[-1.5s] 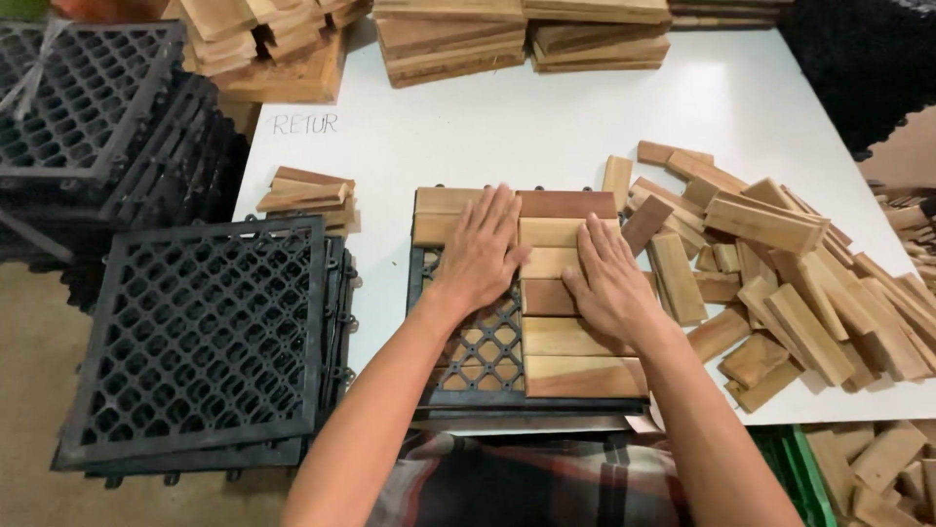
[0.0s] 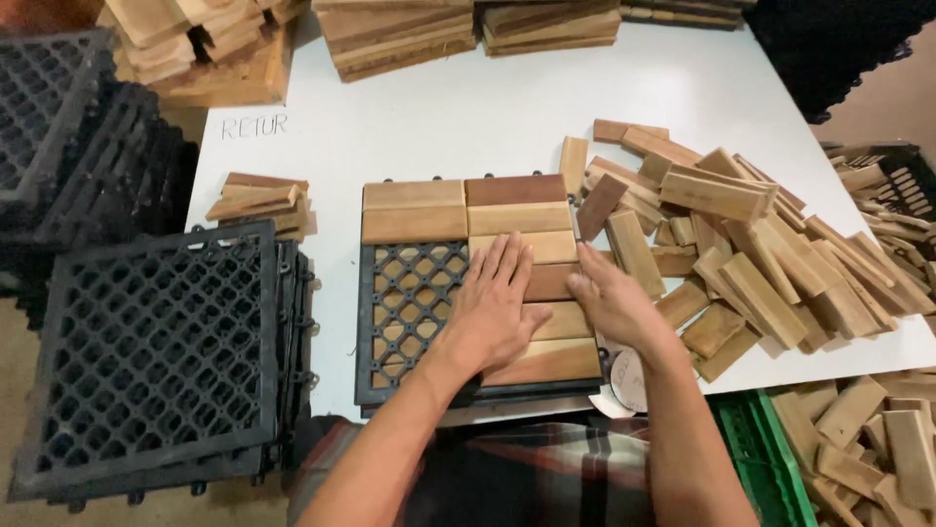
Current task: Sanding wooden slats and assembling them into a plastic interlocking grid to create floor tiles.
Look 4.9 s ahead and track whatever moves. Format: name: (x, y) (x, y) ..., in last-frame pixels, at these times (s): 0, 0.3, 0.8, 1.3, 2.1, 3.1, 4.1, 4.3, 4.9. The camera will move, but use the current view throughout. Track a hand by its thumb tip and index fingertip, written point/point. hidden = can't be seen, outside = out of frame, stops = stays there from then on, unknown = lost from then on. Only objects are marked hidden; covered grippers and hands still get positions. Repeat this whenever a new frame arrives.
light tan wooden slat: (638, 253) (638, 253) (638, 253) (638, 253) (640, 259) (507, 266) (432, 281) (415, 273) (431, 256)
left hand: (552, 311)/(529, 252) (551, 319)/(531, 253) (530, 299)/(516, 236) (524, 291)/(498, 253) (627, 235)/(625, 228) (471, 274)/(462, 253) (400, 279)/(386, 263) (384, 280)/(361, 257) (436, 268)/(418, 223)
right hand: (573, 284)/(576, 246) (560, 293)/(585, 247) (539, 295)/(570, 251) (593, 333)/(613, 322) (628, 285)/(649, 265) (539, 263)/(559, 249) (482, 301)/(484, 257) (459, 300)/(464, 263) (466, 277)/(479, 253)

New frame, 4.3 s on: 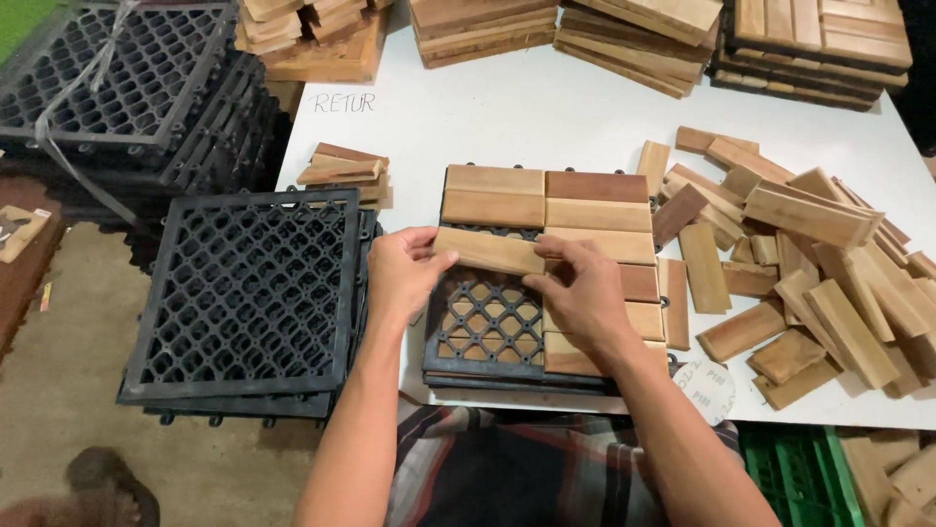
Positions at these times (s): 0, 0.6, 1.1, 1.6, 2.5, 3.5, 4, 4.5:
light tan wooden slat: (491, 250) (505, 236) (501, 234) (480, 235) (491, 224) (692, 291) (687, 284) (687, 284)
pale wooden slat with pinkish grain: (809, 322) (809, 322) (809, 322) (809, 322) (809, 322) (809, 322) (798, 290) (752, 238)
olive-brown wooden slat: (850, 335) (850, 335) (850, 335) (850, 335) (850, 335) (850, 335) (836, 309) (815, 267)
left hand: (456, 255)/(435, 231) (505, 251)/(492, 205) (508, 262)/(488, 209) (502, 255)/(495, 214) (460, 233)/(436, 208) (711, 256)/(695, 239) (769, 305)/(787, 282) (695, 237)/(701, 225)
right hand: (525, 284)/(534, 249) (531, 264)/(547, 243) (494, 292)/(527, 248) (481, 189)/(516, 170) (521, 267)/(546, 225) (745, 317)/(746, 316) (829, 347)/(860, 323) (835, 284)/(842, 266)

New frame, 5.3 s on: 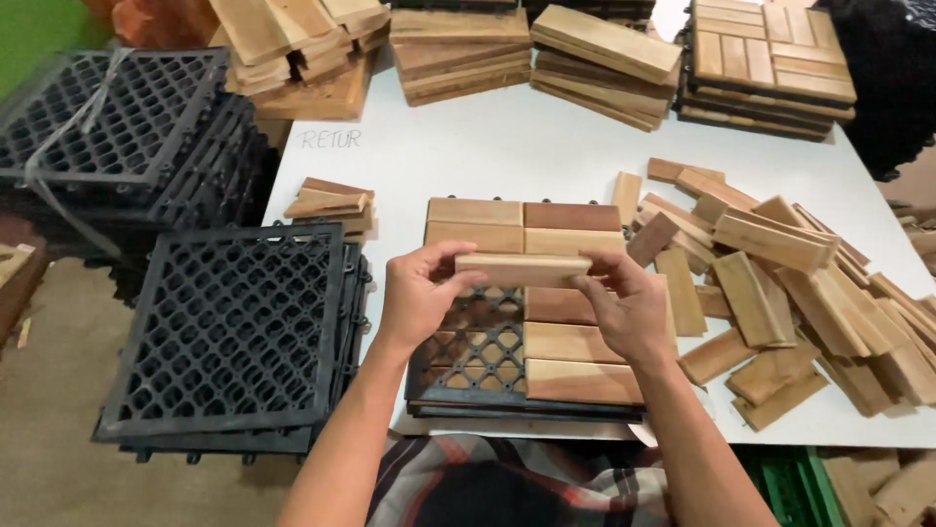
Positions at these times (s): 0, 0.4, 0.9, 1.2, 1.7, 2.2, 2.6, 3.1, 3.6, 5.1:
pale wooden slat with pinkish grain: (522, 269) (469, 272) (468, 262) (479, 265) (484, 264) (489, 266) (486, 265) (508, 271) (491, 264) (505, 272)
round sandpaper disc with white back: (696, 401) (696, 401) (696, 401) (696, 401) (696, 401) (696, 401) (682, 413) (583, 250) (527, 261) (531, 262)
left hand: (485, 276)/(474, 251) (445, 271)/(422, 251) (456, 295)/(418, 234) (494, 285)/(474, 235) (496, 293)/(490, 248) (488, 294)/(482, 254) (496, 281)/(487, 253) (519, 274)/(514, 266) (509, 268)/(506, 270) (517, 276)/(507, 273)
right hand: (578, 279)/(584, 253) (506, 300)/(520, 259) (506, 294)/(527, 246) (494, 291)/(513, 252) (528, 303)/(550, 231) (668, 343)/(664, 328) (682, 404)/(679, 381) (614, 255)/(601, 233) (531, 291)/(520, 243) (536, 275)/(515, 246)

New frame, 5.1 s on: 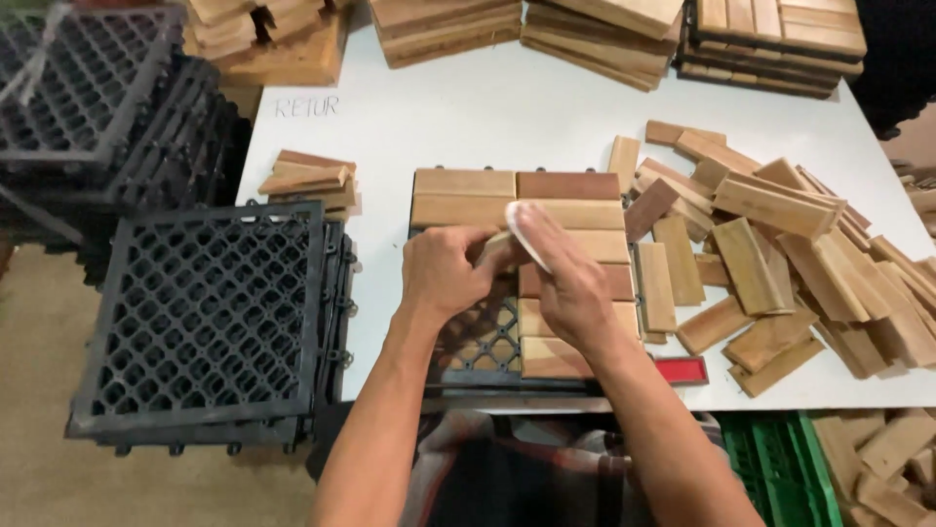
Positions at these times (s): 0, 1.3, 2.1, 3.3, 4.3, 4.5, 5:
round sandpaper disc with white back: (528, 237) (530, 246) (559, 226) (576, 218) (556, 233) (549, 224) (602, 224)
left hand: (512, 251)/(501, 247) (518, 258)/(495, 263) (517, 257)/(500, 254) (520, 260)/(508, 251) (515, 255)/(507, 256) (513, 259)/(504, 264) (530, 258)/(513, 249)
right hand: (532, 249)/(509, 219) (552, 260)/(518, 234) (568, 257)/(558, 221) (592, 255)/(574, 211) (582, 265)/(550, 226) (568, 261)/(545, 219) (609, 260)/(590, 214)

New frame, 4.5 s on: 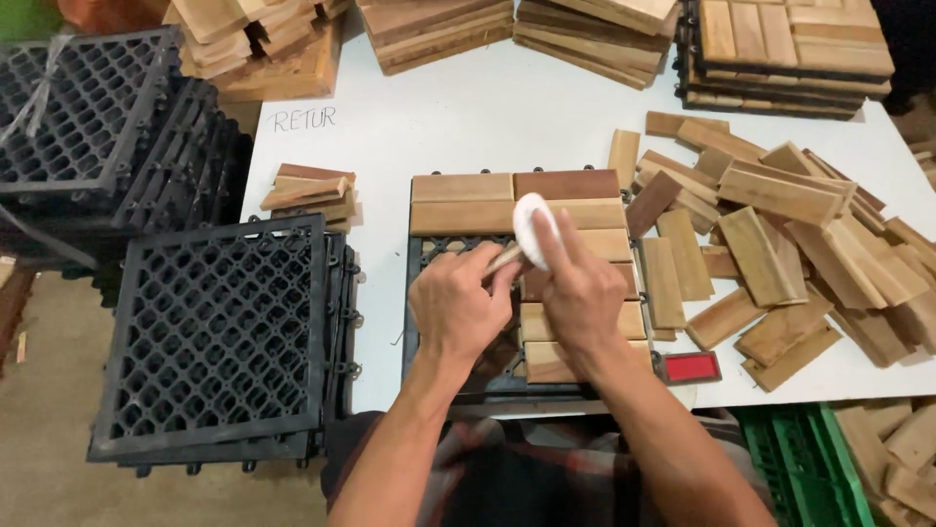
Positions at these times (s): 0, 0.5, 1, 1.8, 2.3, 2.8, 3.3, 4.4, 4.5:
pale wooden slat with pinkish grain: (503, 262) (503, 266) (503, 264) (490, 274) (493, 274) (496, 286) (440, 273) (414, 233) (432, 236)
round sandpaper disc with white back: (535, 231) (581, 231) (580, 234) (590, 230) (560, 243) (526, 266) (509, 305) (504, 285) (508, 303)
left hand: (507, 266)/(498, 271) (522, 264)/(506, 256) (522, 267)/(503, 256) (489, 249)/(487, 250) (472, 245)/(460, 216) (474, 245)/(463, 229) (401, 246)/(388, 241) (450, 225)/(443, 221) (455, 225)/(456, 221)
right hand: (563, 263)/(536, 223) (604, 260)/(581, 217) (593, 264)/(576, 218) (589, 242)/(569, 241) (562, 258)/(549, 217) (521, 280)/(496, 254) (525, 320)/(497, 296) (522, 305)/(498, 258) (521, 314)/(500, 282)

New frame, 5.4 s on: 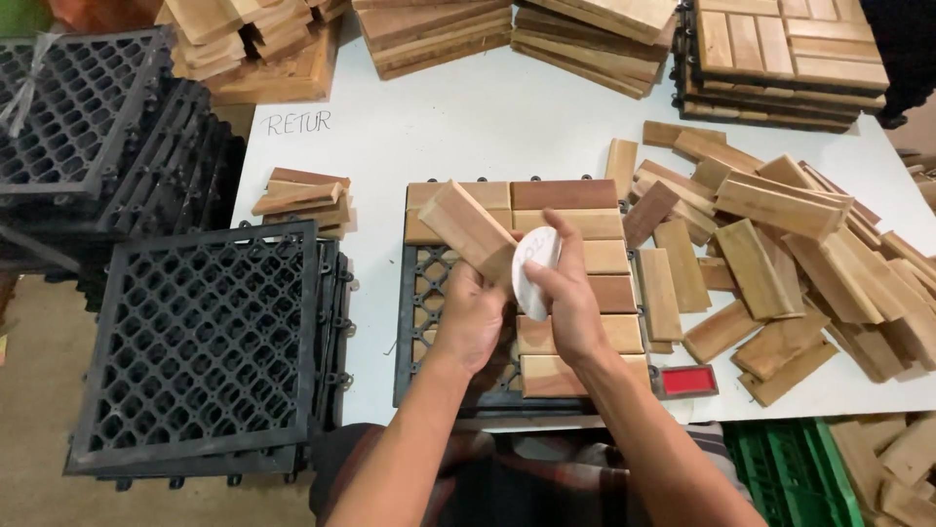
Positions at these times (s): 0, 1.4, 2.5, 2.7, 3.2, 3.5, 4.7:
pale wooden slat with pinkish grain: (471, 234) (472, 249) (486, 261) (486, 266) (459, 262) (464, 260) (465, 256)
round sandpaper disc with white back: (535, 272) (556, 268) (562, 201) (563, 192) stops
left hand: (538, 266)/(528, 237) (526, 279)/(513, 266) (503, 294)/(501, 271) (468, 302)/(453, 271) (416, 295)/(390, 252) (415, 281)/(407, 265) (526, 261)/(493, 218)
right hand: (531, 264)/(549, 220) (574, 204)/(572, 248) (514, 201)/(530, 158) (499, 238)/(513, 199) (491, 290)/(523, 234) (498, 281)/(517, 250) (512, 266)/(526, 237)

